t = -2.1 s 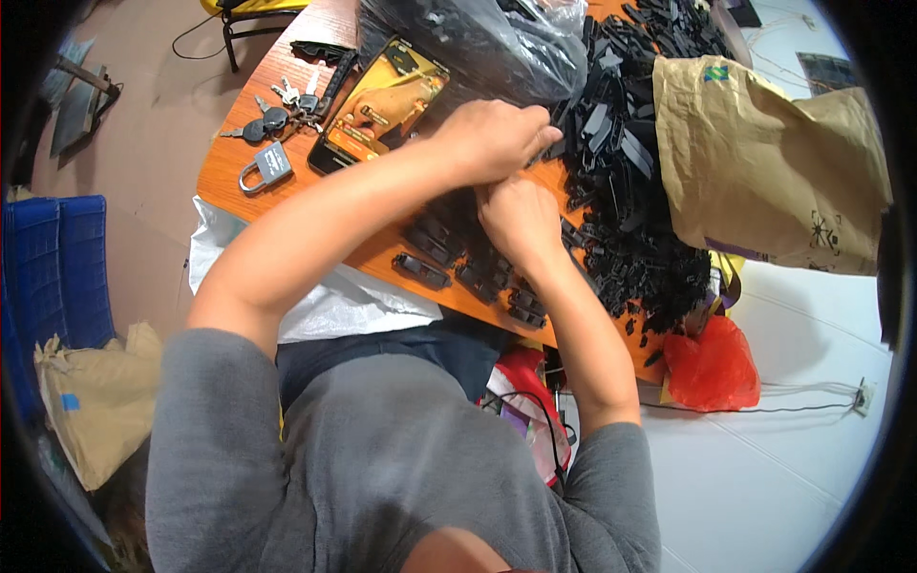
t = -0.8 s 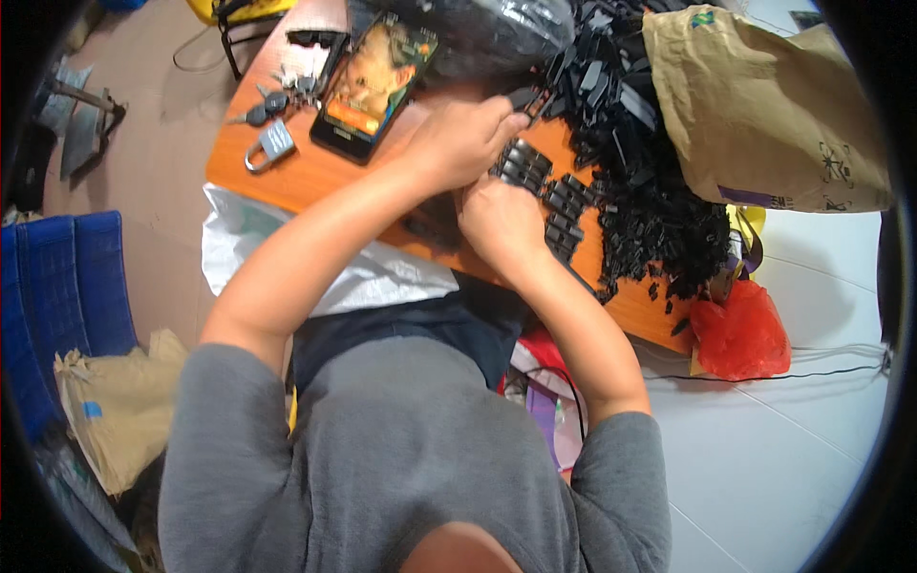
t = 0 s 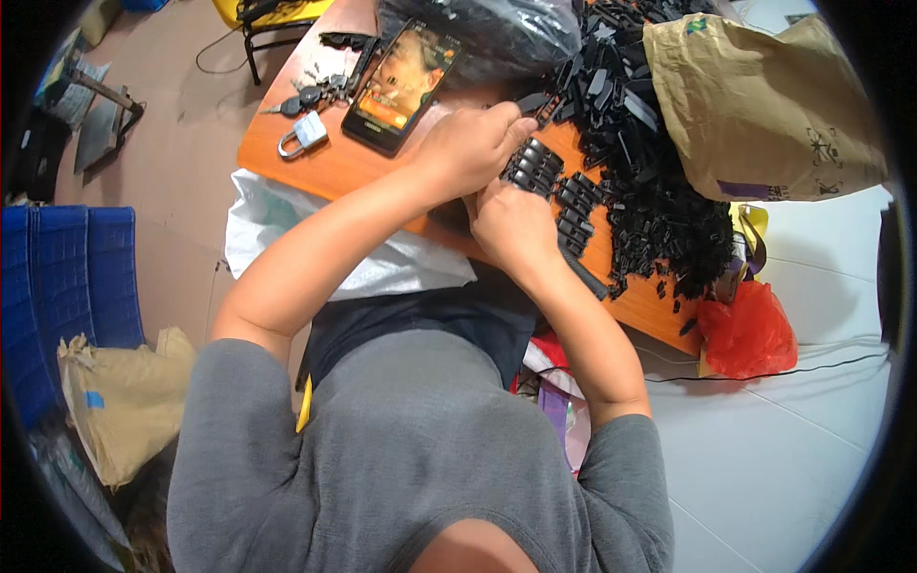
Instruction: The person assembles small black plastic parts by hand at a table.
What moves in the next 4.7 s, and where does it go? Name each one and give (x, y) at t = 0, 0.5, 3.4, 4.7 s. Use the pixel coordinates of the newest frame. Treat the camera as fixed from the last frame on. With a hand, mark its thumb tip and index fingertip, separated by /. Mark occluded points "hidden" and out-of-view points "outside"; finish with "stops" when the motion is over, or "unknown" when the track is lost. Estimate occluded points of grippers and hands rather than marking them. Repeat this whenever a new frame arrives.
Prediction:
batch of assembled black plastic parts: (545, 189) (545, 189) (514, 191) (508, 217)
white woven sack: (380, 268) (380, 268) (396, 262) (408, 264)
left hand: (529, 121)/(502, 129) (534, 140)/(509, 144) (500, 131)/(508, 111) (533, 245)/(563, 198)
right hand: (468, 184)/(491, 199) (470, 205)/(489, 216) (484, 271)/(484, 262) (488, 268)/(484, 256)

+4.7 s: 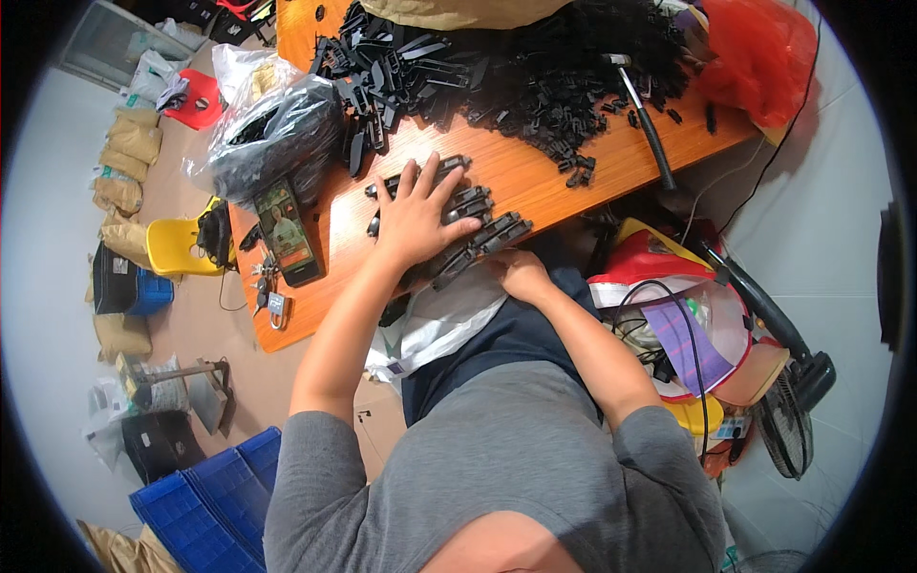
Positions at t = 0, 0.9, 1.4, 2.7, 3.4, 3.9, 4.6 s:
white woven sack: (441, 318) (463, 320) (428, 332) (419, 327) stops
black plastic latch housing: hidden hidden hidden hidden hidden (465, 198) (456, 214)
heap of long black plastic parts: (394, 72) (394, 72) (394, 72) (413, 74) (407, 103) stops
heap of small black plastic clips: (566, 100) (566, 100) (566, 100) (554, 82) (538, 84) (543, 90) (547, 92)
left hand: (474, 226)/(456, 170) (475, 269)/(486, 251) (428, 356)/(404, 330) (439, 75)/(407, 52) (449, 158)/(411, 106) (336, 246)/(286, 227) (440, 217)/(446, 198)
right hand: (493, 266)/(487, 260) (484, 270)/(481, 263) (484, 286)/(492, 260) (519, 132)/(544, 89) (508, 132)/(519, 95) (531, 123)/(546, 98) (505, 159)/(501, 148)

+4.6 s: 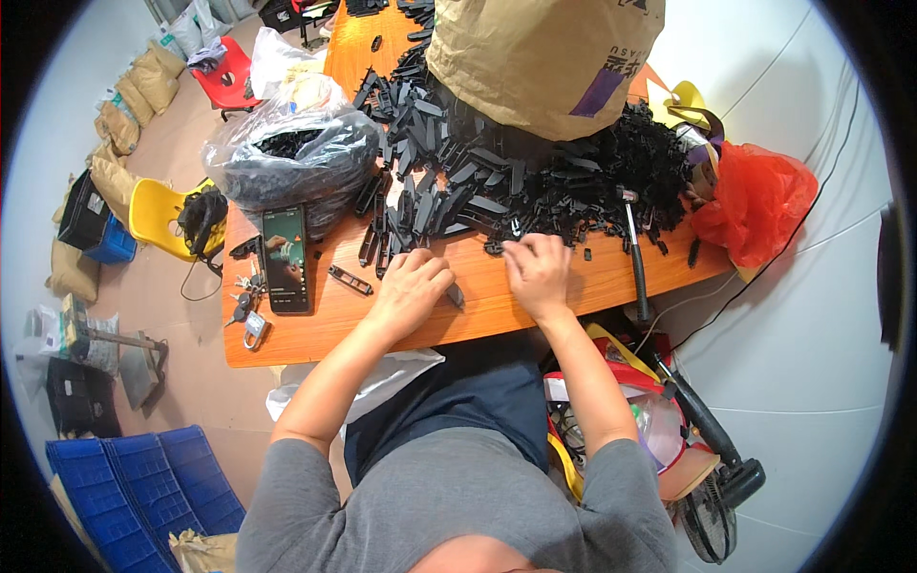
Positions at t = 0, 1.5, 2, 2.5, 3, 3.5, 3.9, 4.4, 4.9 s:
black plastic latch housing: (453, 292) (427, 312) (413, 312) (375, 327) stops
black plastic latch housing: (350, 279) (350, 279) (350, 279) (351, 282) (437, 288) (432, 289) (432, 291) (430, 291) (418, 292)
small black plastic clip: hidden hidden hidden hidden hidden (500, 279) (492, 280) (479, 286) (431, 288)
left hand: (438, 290)/(449, 275) (439, 316)/(434, 277) (443, 313)/(440, 282) (341, 283)/(345, 262) (430, 295)/(434, 278) (417, 299)/(424, 279) stops
right hand: (511, 254)/(511, 244) (464, 309)/(458, 304) (467, 311)/(465, 304) (514, 269)/(516, 262) (515, 258)/(519, 253) (499, 288)/(503, 280) (502, 289)/(494, 278) (485, 287)/(487, 281) (435, 295)/(437, 290)

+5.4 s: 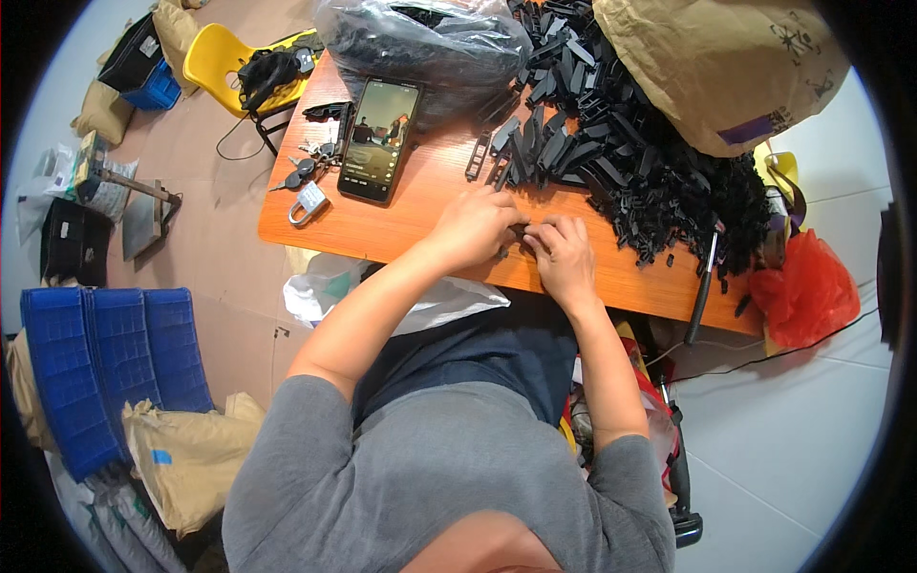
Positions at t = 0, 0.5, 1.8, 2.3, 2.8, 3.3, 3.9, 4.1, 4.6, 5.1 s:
black plastic latch housing: (520, 229) (489, 238) (480, 245) stops
black plastic latch housing: (497, 172) (497, 172) (490, 210) (480, 206) (481, 207) (467, 231) stops
black plastic latch housing: (477, 158) (477, 158) (477, 158) (477, 158) (477, 158) (477, 151) (487, 187) (489, 194) stops
small black plastic clip: hidden hidden (575, 249) (496, 210) (494, 210) hidden hidden hidden hidden hidden
small black plastic clip: hidden hidden hidden hidden hidden hidden (578, 222) (510, 194) (495, 196) (496, 195)
left hand: (509, 238)/(520, 221) (483, 258)/(477, 223) (470, 214)/(485, 181) (472, 216)/(485, 178) (469, 216)/(481, 181) (455, 158)/(482, 143) (463, 193)/(470, 169) (466, 198)/(473, 178) stops
right hand: (529, 241)/(532, 233) (552, 245)/(555, 235) (573, 267)/(577, 255) (509, 223)/(504, 213) (506, 223)/(499, 211) (613, 251)/(616, 239) (581, 228)/(585, 225) (512, 197)/(515, 194) (502, 198)/(503, 195) (508, 193)/(505, 189)

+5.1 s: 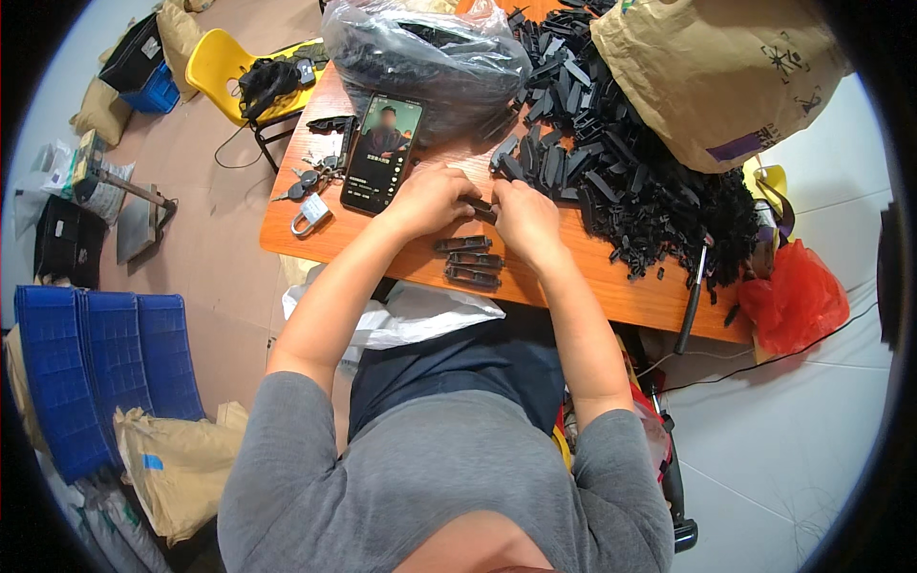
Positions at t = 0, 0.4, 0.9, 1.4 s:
left hand: (467, 214)/(473, 197) (464, 214)/(469, 196) (464, 216)/(467, 203) (490, 258)/(470, 171)
right hand: (504, 207)/(502, 203) (501, 227)/(497, 219) (500, 231)/(503, 225) (538, 260)/(537, 253)

